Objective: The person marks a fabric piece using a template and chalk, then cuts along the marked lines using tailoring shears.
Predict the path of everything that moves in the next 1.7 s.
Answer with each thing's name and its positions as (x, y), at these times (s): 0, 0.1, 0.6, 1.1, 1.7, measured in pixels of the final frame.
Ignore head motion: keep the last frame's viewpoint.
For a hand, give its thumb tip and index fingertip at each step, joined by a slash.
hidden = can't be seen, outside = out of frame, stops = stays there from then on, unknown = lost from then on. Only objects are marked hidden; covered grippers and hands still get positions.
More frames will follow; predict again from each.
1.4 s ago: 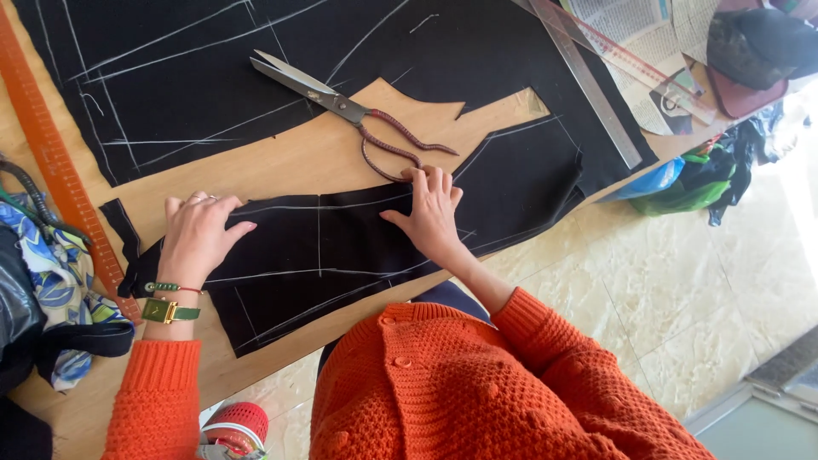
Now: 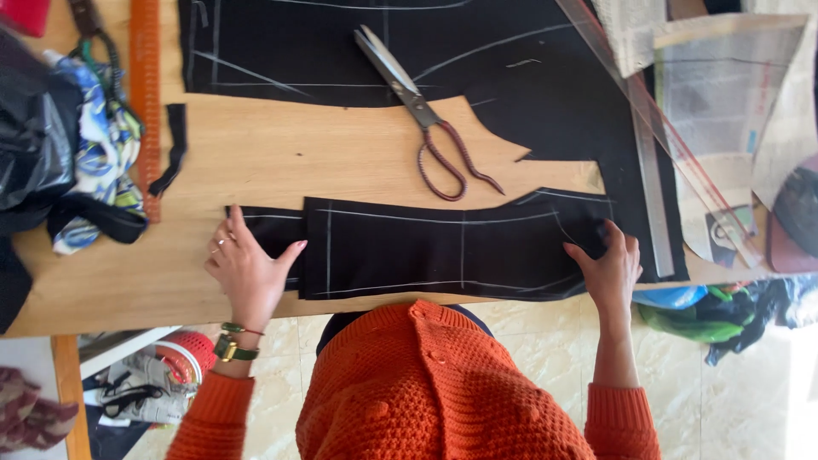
cut black fabric pieces with chalk lines: (435, 249) (437, 251) (426, 252) (333, 250) (247, 249)
left hand: (301, 243)/(238, 207) (299, 248)/(255, 227) (264, 256)/(242, 275) (233, 243)/(233, 233) (203, 239)/(223, 234)
right hand: (565, 245)/(606, 223) (563, 247)/(599, 235) (567, 253)/(609, 233) (411, 248)/(436, 208) (260, 279)/(256, 230)

